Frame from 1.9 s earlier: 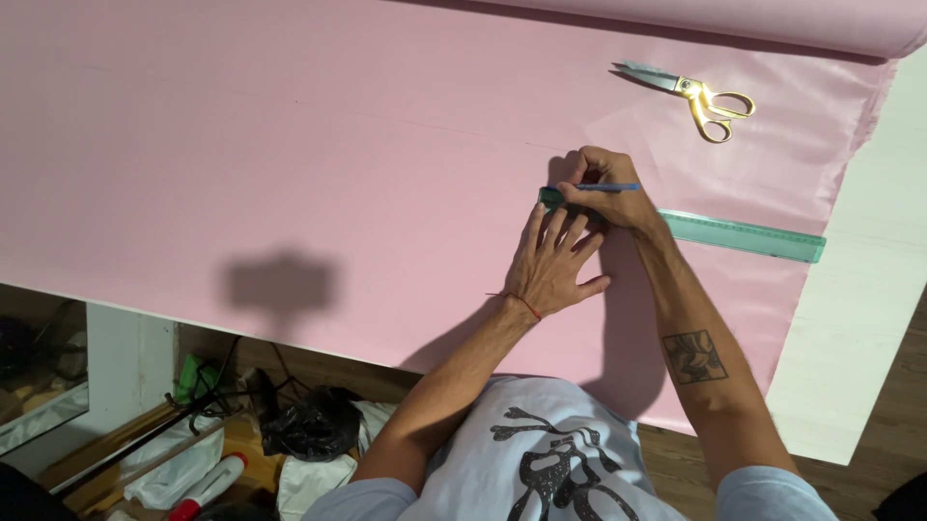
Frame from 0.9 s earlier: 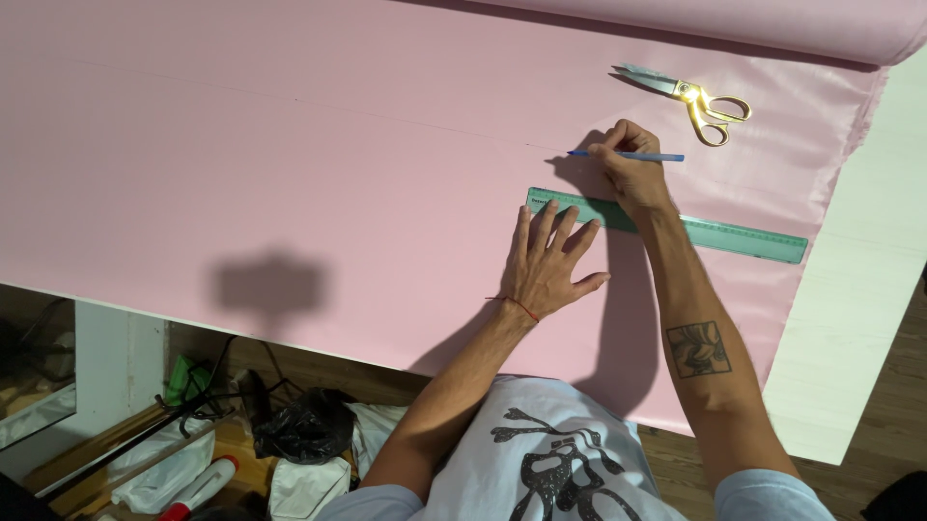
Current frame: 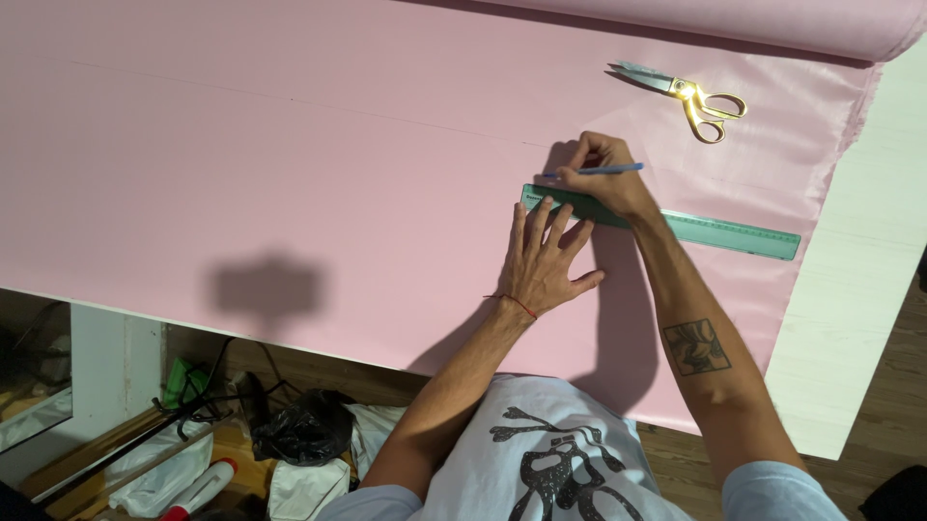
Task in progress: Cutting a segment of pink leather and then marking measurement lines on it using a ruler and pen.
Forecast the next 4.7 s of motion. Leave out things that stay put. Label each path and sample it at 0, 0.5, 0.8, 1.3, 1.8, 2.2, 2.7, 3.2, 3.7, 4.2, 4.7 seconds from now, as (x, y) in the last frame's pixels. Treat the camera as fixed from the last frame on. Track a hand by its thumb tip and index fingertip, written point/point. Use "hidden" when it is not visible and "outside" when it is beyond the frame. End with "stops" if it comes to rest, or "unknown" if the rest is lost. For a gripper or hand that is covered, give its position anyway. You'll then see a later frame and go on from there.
green plastic ruler: (662, 224) (667, 224) (667, 223) (666, 225) (639, 309) (601, 327) (580, 306) (583, 303) (583, 299) (588, 300) (599, 304)
blue ballpoint pen: (594, 171) (580, 180) (582, 180) (597, 167) (750, 304) (748, 385) (740, 373) (736, 371) (735, 367) (741, 368) (753, 373)
left hand: (603, 278)/(588, 221) (602, 278)/(590, 226) (602, 279)/(590, 227) (603, 278)/(589, 226) (577, 353)/(569, 299) (542, 357)/(536, 320) (525, 332)/(514, 302) (524, 327)/(517, 296) (525, 323)/(517, 293) (528, 322)/(521, 293) (539, 330)/(533, 298)
right hand: (559, 169)/(577, 167) (548, 184)/(568, 182) (547, 183)/(567, 181) (561, 168)/(579, 168) (735, 264)/(724, 258) (699, 365)/(741, 357) (689, 360)/(723, 341) (687, 362)/(715, 336) (689, 358)/(715, 333) (693, 357)/(723, 333) (705, 361)/(734, 338)

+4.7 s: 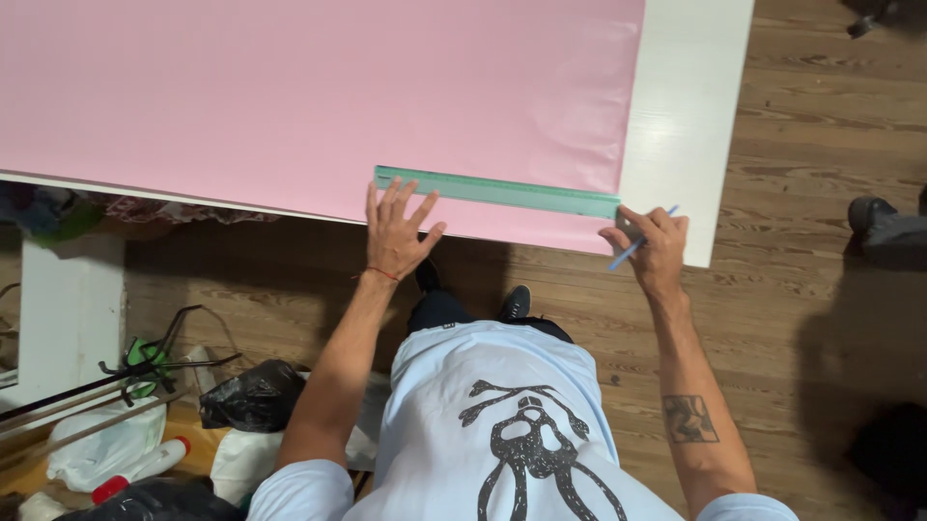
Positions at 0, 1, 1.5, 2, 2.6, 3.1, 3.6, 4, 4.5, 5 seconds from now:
green plastic ruler: (497, 192) (580, 215) stops
blue ballpoint pen: (642, 239) (503, 180) (502, 183) (512, 167) (531, 151) (524, 160) (498, 182) stops
left hand: (445, 224)/(435, 193) (518, 276)/(507, 226) (518, 282)/(504, 228) (519, 272)/(509, 222) (519, 266)/(507, 221) stops
right hand: (600, 236)/(622, 210) (468, 193)/(483, 189) (467, 190)/(484, 186) (476, 172)/(491, 169) (497, 144)/(514, 150) (493, 157)/(506, 158) (465, 192)/(479, 188) stops

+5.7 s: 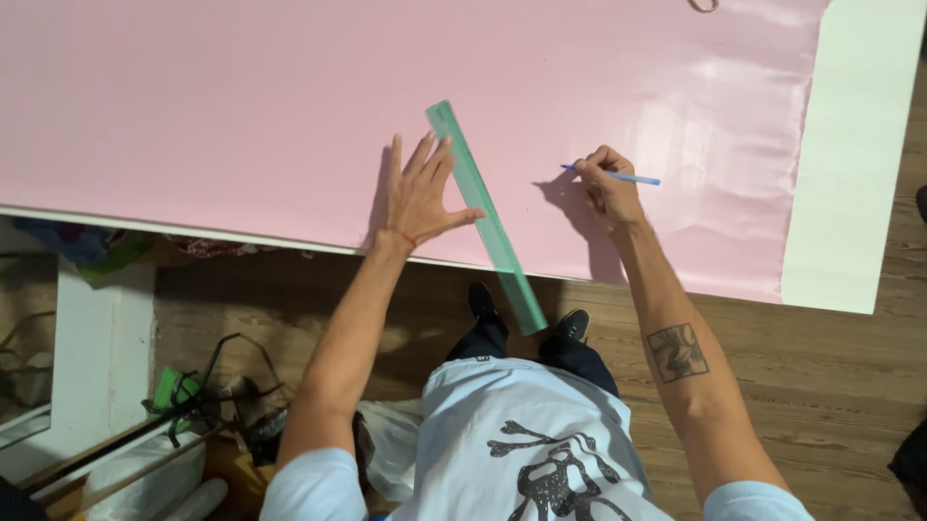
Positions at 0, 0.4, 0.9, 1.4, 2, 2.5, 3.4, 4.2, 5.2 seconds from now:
green plastic ruler: (485, 217) (512, 148) (526, 143) (526, 141) (525, 143) (524, 138) (520, 149) (535, 153) (452, 135)
blue ballpoint pen: (611, 174) (613, 178) (617, 179) (618, 176) (616, 177) (615, 175) (580, 60) (559, 268) (605, 322)
left hand: (484, 221)/(449, 152) (525, 153)/(520, 80) (514, 207)/(530, 108) (514, 208)/(529, 108) (514, 210)/(528, 113) (513, 208)/(525, 108) (508, 218)/(522, 120) (523, 220)/(537, 121) (444, 173)/(420, 128)
right hand: (580, 161)/(594, 169) (582, 163)/(595, 172) (589, 162)/(600, 172) (589, 161)/(603, 173) (589, 160)/(602, 171) (586, 159)/(600, 170) (564, 42)/(573, 51) (544, 256)/(554, 258) (599, 294)/(595, 274)

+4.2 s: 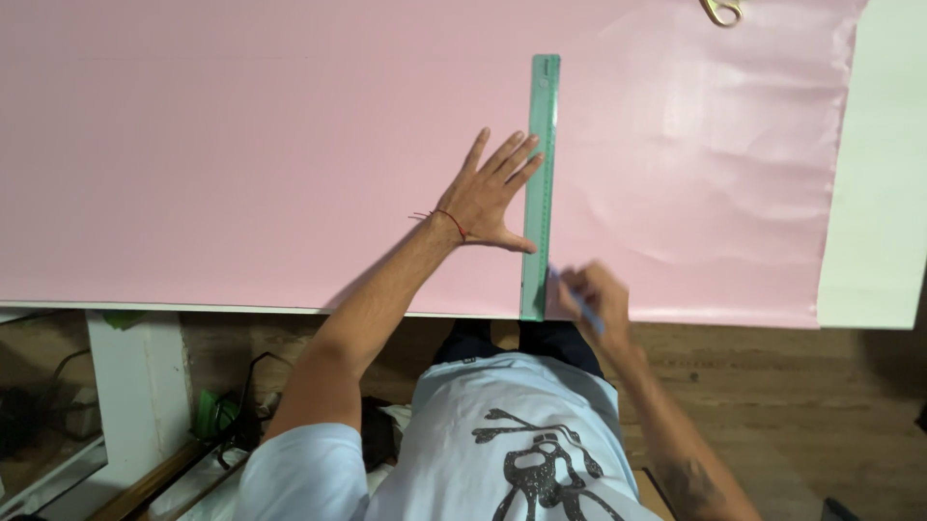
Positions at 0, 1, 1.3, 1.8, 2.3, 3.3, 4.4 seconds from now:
green plastic ruler: (540, 188) (452, 176) (459, 163) (481, 166) (487, 165) (487, 162) (581, 158)
blue ballpoint pen: (577, 300) (629, 350) (641, 290) (628, 220) (632, 224) (633, 221) (532, 132)
left hand: (535, 258)/(539, 153) (449, 216)/(418, 172) (453, 206)/(422, 159) (445, 223)/(422, 168) (446, 221)/(422, 168) (447, 221)/(423, 166) (516, 234)/(500, 164)
right hand: (560, 288)/(570, 289) (620, 321)/(614, 301) (640, 260)/(632, 237) (619, 215)/(606, 179) (633, 215)/(613, 178) (636, 214)/(615, 173) (501, 138)/(510, 128)

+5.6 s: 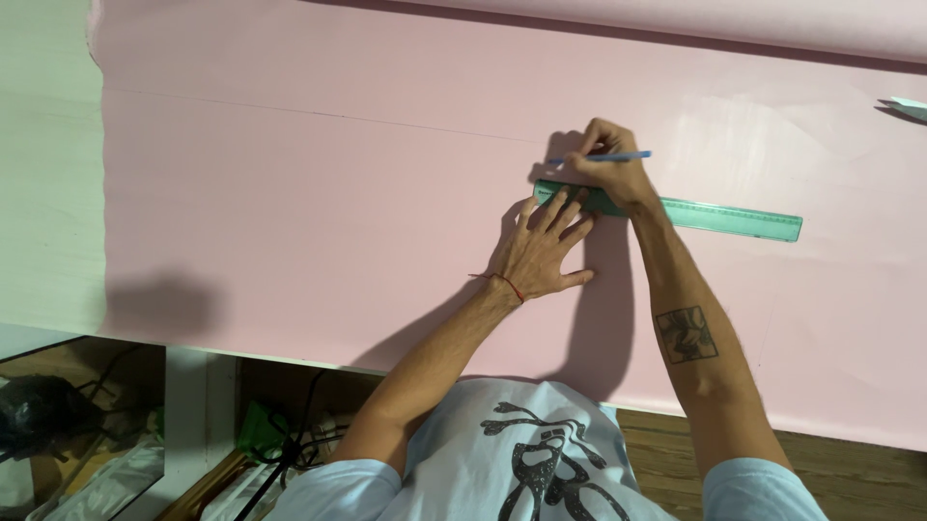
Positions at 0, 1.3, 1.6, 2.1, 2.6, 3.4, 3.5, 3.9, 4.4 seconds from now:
green plastic ruler: (668, 211) (664, 211) (664, 210) (666, 209) (662, 207) (648, 239) (640, 264) (592, 309) (588, 293)
blue ballpoint pen: (600, 158) (627, 140) (615, 145) (585, 168) (586, 165) (680, 195) (688, 229) (668, 350) (709, 375)
left hand: (593, 278)/(588, 219) (600, 266)/(591, 209) (599, 267)/(590, 209) (596, 266)/(582, 221) (595, 267)/(581, 221) (585, 295)/(577, 239) (575, 316)/(570, 259) (535, 347)/(527, 300) (526, 326)/(526, 292)
right hand: (568, 154)/(587, 157) (598, 130)/(618, 138) (587, 139)/(602, 144) (555, 172)/(575, 169) (553, 168)/(574, 166) (653, 171)/(658, 169) (663, 210)/(664, 203) (653, 309)/(665, 304) (683, 337)/(708, 321)

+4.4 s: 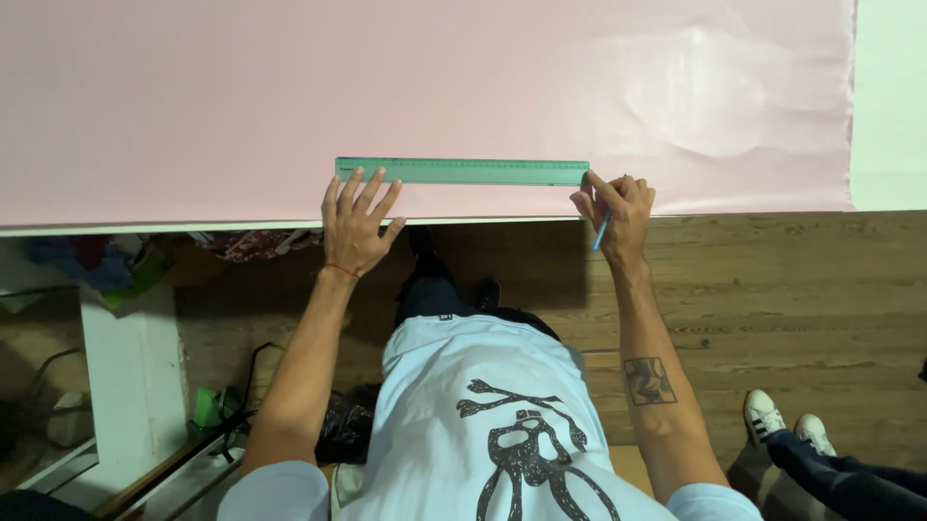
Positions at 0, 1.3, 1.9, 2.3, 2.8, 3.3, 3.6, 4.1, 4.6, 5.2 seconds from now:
green plastic ruler: (462, 171) (478, 169) (478, 169) (483, 165) (494, 169) (478, 177) (509, 173) (532, 161) (536, 155) (539, 152)
blue ballpoint pen: (601, 229) (603, 224) (615, 215) (640, 210) (620, 175) (539, 156) (518, 117) (455, 131) stops
left hand: (406, 217)/(398, 183) (412, 213)/(410, 182) (421, 217)/(414, 181) (427, 220)/(420, 175) (421, 233)/(423, 182) (419, 244)/(427, 186) (443, 253)/(443, 188) (470, 246)/(460, 183) (471, 244)/(462, 181) (468, 238)/(466, 178)
right hand: (569, 198)/(589, 174) (579, 196)/(596, 172) (597, 187)/(615, 158) (639, 172)/(658, 152) (619, 115)/(734, 96) (524, 106)/(567, 66) (486, 101)/(489, 97) (422, 149)/(436, 140) stops

